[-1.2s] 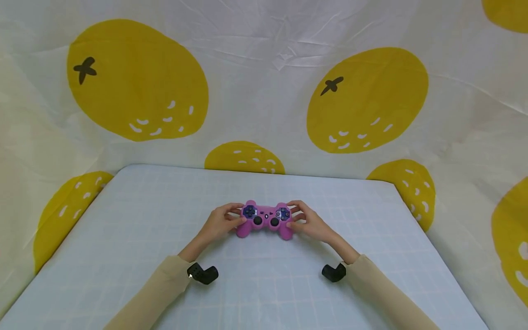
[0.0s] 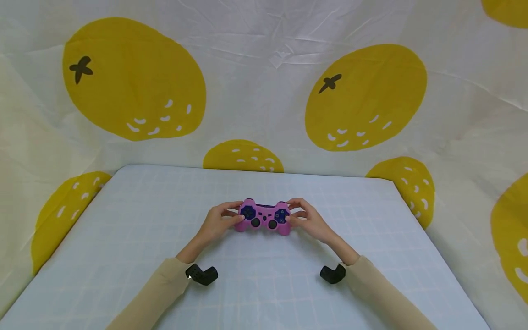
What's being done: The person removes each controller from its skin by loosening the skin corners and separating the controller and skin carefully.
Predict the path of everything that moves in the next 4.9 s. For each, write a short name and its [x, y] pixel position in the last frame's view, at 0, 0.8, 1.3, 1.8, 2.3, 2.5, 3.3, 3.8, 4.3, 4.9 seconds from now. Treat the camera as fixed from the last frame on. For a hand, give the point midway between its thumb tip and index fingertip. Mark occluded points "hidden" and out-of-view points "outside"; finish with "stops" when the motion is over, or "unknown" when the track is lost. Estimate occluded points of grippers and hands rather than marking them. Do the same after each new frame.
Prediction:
right hand: [286, 213] [286, 215] [286, 218] [287, 216] [286, 214] [287, 212] [280, 206] [276, 208] [274, 211] [275, 213]

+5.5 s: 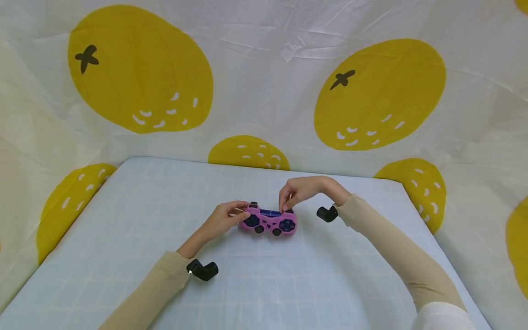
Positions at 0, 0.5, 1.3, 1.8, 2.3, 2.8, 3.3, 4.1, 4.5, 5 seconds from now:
right hand: [282, 213] [280, 216] [278, 219] [280, 221] [279, 220] [278, 220] [280, 223] [280, 222] stops

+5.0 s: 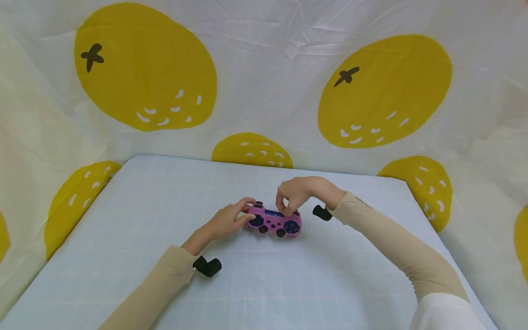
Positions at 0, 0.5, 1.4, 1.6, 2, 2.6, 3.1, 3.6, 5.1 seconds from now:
right hand: [286, 217] [286, 217] [285, 215] [284, 212] [284, 213] [287, 210] [288, 210] [290, 208] [292, 198]

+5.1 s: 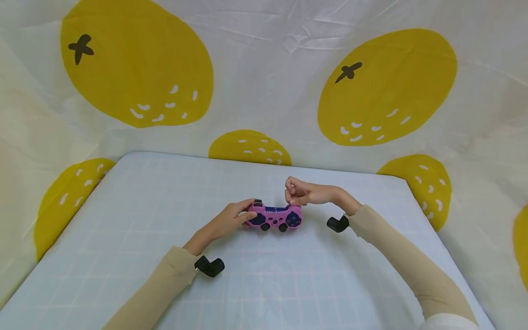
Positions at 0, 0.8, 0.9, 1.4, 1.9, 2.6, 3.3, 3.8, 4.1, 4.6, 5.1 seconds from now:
right hand: [291, 198] [293, 211] [293, 210] [296, 210] [298, 217] [303, 221] [303, 224] [304, 229] [304, 229] [305, 223] [303, 220]

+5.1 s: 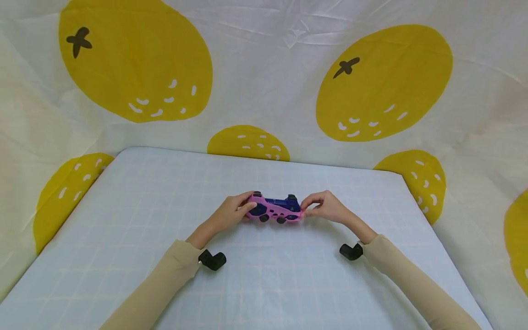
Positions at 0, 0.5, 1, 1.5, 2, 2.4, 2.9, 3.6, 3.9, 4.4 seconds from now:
left hand: [255, 200] [256, 200] [256, 200] [255, 200] [255, 200] [255, 200] [255, 200] [257, 196] [260, 198] [264, 209]
right hand: [301, 215] [303, 217] [303, 218] [302, 220] [302, 216] [301, 212] [292, 204] stops

